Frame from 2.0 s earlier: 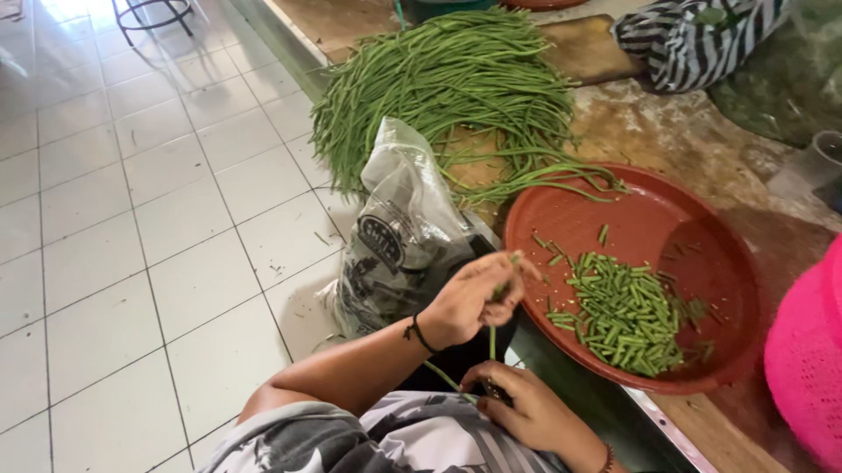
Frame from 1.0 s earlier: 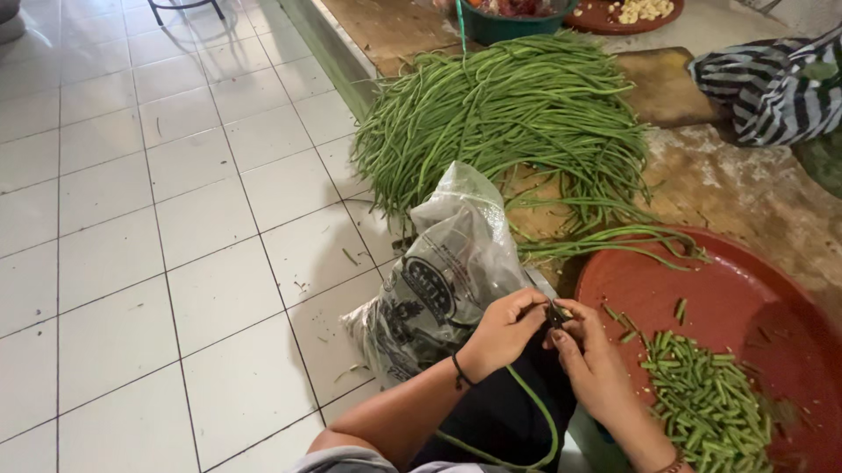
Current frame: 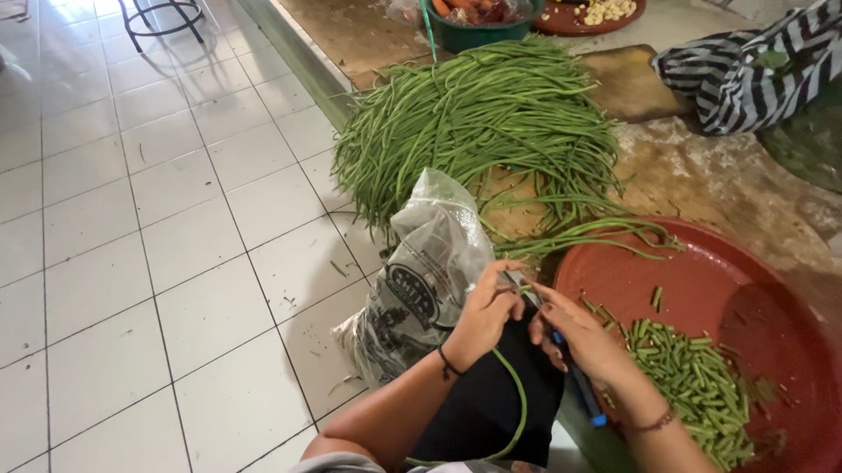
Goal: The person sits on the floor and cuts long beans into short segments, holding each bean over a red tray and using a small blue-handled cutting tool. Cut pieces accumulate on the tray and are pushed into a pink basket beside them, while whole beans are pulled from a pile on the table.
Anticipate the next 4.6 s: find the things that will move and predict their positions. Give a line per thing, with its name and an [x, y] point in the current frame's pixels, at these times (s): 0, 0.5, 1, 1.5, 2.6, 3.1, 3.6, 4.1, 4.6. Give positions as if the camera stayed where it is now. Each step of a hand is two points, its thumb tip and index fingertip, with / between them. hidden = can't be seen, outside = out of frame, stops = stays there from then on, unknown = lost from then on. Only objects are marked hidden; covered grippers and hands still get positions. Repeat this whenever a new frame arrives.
small black and blue cutter knife: [572, 365] [628, 423] [638, 461] [628, 449] outside outside outside outside outside
long green bean: [522, 405] [545, 423] [523, 443] [508, 446] [498, 439] [501, 433] [493, 431] [494, 436] [606, 384]
left hand: [513, 295]/[519, 271] [583, 336]/[596, 327] [613, 361]/[622, 357] [625, 378]/[629, 372] [610, 380]/[608, 383] [601, 374]/[616, 352] [604, 381]/[610, 382] [615, 392]/[623, 382] [606, 383]/[617, 380]
right hand: [546, 308]/[525, 284] [618, 355]/[612, 320] [632, 387]/[631, 356] [637, 374]/[639, 359] [620, 401]/[623, 382] [625, 399]/[632, 367] [621, 406]/[626, 378] [632, 395]/[639, 371] [644, 408]/[646, 381]

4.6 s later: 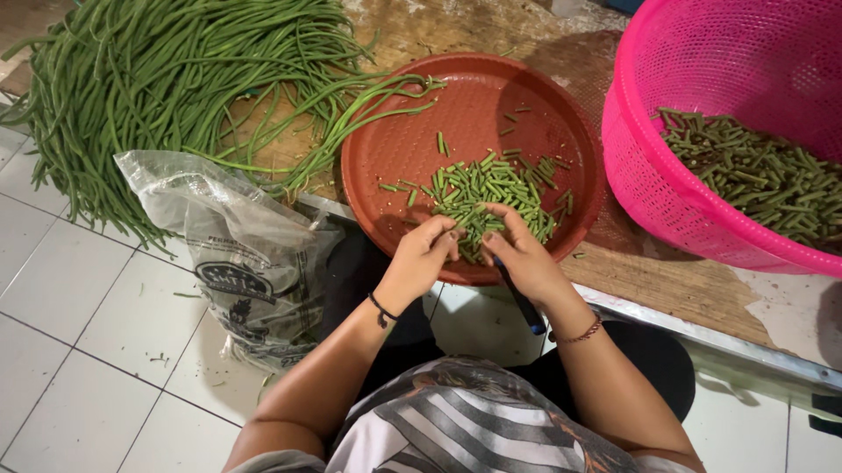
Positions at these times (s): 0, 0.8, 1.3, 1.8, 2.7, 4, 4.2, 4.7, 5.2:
right hand: [484, 236]/[479, 213] [472, 250]/[464, 221] [475, 252]/[471, 220] [476, 240]/[476, 217] [473, 251]/[467, 225] [474, 252]/[472, 230] stops

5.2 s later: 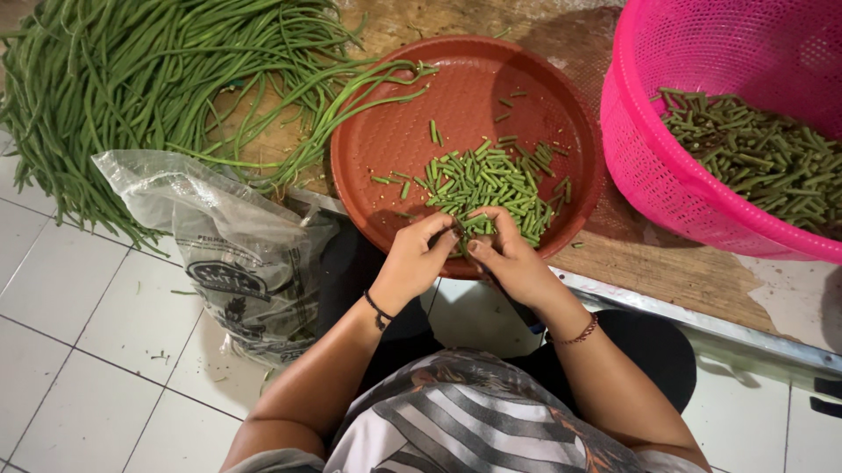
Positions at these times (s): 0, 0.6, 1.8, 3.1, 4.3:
right hand: [472, 246]/[470, 221] [471, 245]/[464, 222] [469, 236]/[468, 220] [478, 233]/[481, 200] [479, 229]/[482, 203]

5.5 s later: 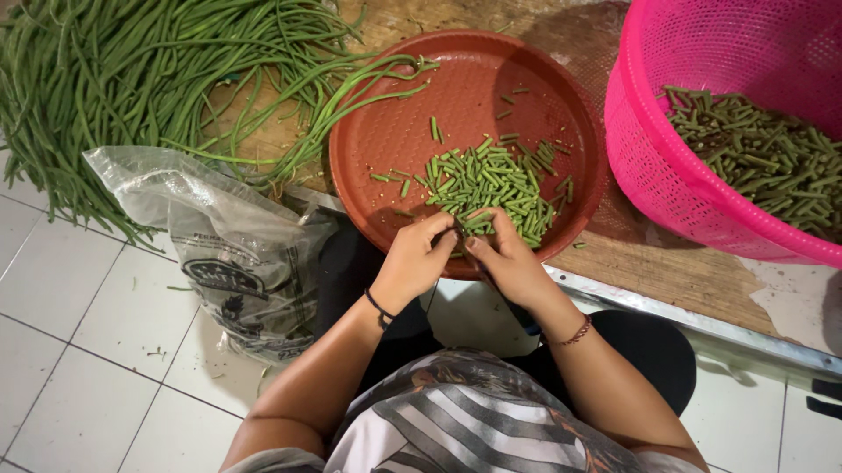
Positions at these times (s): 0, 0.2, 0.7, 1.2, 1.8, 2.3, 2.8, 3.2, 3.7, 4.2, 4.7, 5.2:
small black and blue cutter knife: [503, 292] [516, 289] [516, 291] [515, 289] [516, 292] [512, 294] [510, 286] [503, 288] [479, 244] [537, 256] [538, 265] [534, 262]
long green bean: [460, 221] [469, 237] [460, 222] [468, 233] [455, 227] [461, 227] [460, 235] [462, 226] [468, 222] [496, 189] hidden hidden
long green bean: hidden hidden hidden hidden hidden hidden hidden hidden hidden hidden [332, 141] [322, 75]
left hand: [456, 237]/[461, 232] [462, 242]/[467, 235] [452, 234]/[454, 230] [459, 239]/[464, 231] [445, 231]/[454, 230] [450, 238]/[454, 238] [450, 240]/[456, 229] [457, 231]/[468, 230] [466, 227]/[472, 233] [412, 202]/[418, 197] [317, 132]/[306, 132] [318, 65]/[317, 60]
right hand: [474, 238]/[473, 220] [483, 230]/[487, 202] [479, 241]/[473, 216] [479, 228]/[482, 203] [481, 239]/[473, 214] [474, 244]/[471, 222] [478, 227]/[476, 206] [471, 250]/[465, 215] [472, 242]/[473, 219] [491, 198]/[490, 188] [497, 212]/[486, 203] [498, 215]/[492, 183]

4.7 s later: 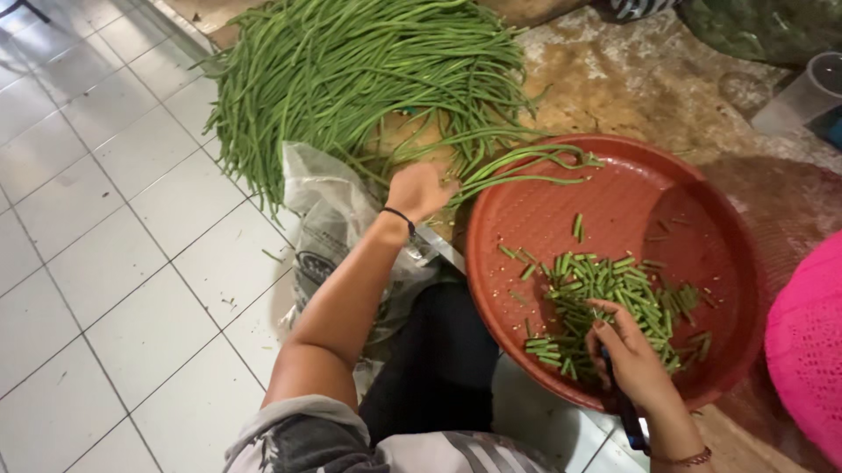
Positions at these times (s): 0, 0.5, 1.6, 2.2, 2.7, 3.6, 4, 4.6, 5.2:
small black and blue cutter knife: [621, 398] [620, 396] [511, 398] [534, 332] [533, 291] [516, 258] [616, 327] [643, 386] [627, 383]
long green bean: [463, 189] [496, 142] [463, 395] [443, 354] [434, 318] [375, 305] [477, 225] [485, 306] [485, 318]
left hand: [453, 177]/[443, 172] [496, 132]/[498, 128] [531, 278]/[556, 280] [483, 256]/[489, 260] [475, 211]/[479, 220] [453, 246]/[462, 235] [484, 232]/[498, 205] [619, 286]/[628, 278] [613, 311]/[619, 312]
right hand: [597, 324]/[587, 307] [599, 329]/[604, 292] [487, 402]/[474, 365] [518, 295]/[517, 251] [483, 224]/[483, 202] [488, 185]/[493, 160] [622, 253]/[595, 224] [641, 316]/[674, 268] [626, 344]/[647, 308]

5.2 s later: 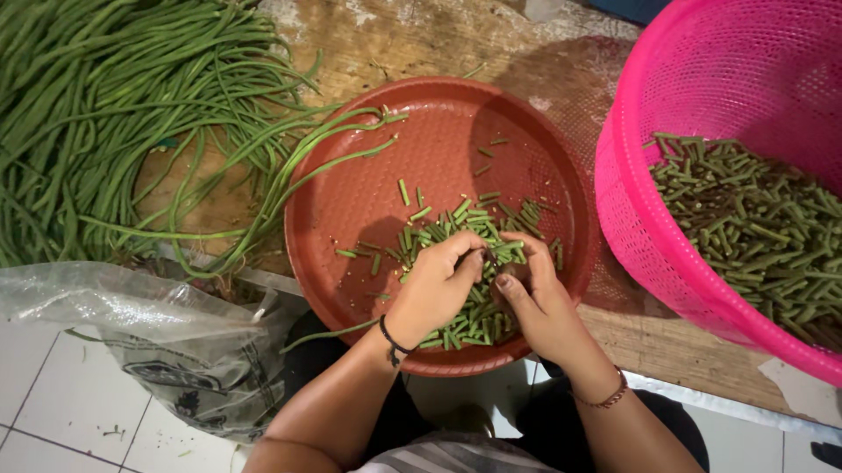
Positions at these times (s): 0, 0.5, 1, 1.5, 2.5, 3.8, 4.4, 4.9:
small black and blue cutter knife: [518, 315] [531, 340] stops
long green bean: [368, 325] [369, 326] [371, 315] [377, 311] [373, 301] [374, 299] [376, 299] [379, 293]
left hand: [479, 257]/[485, 254] [475, 260]/[483, 235] [476, 257]/[481, 252] [480, 267]/[479, 264] [471, 259]/[474, 252] stops
right hand: [504, 279]/[508, 237] [498, 281]/[487, 248] [503, 279]/[511, 225] [500, 278]/[499, 250] [502, 283]/[506, 230] [497, 286]/[498, 237] [495, 285]/[486, 255] [496, 283]/[499, 236]

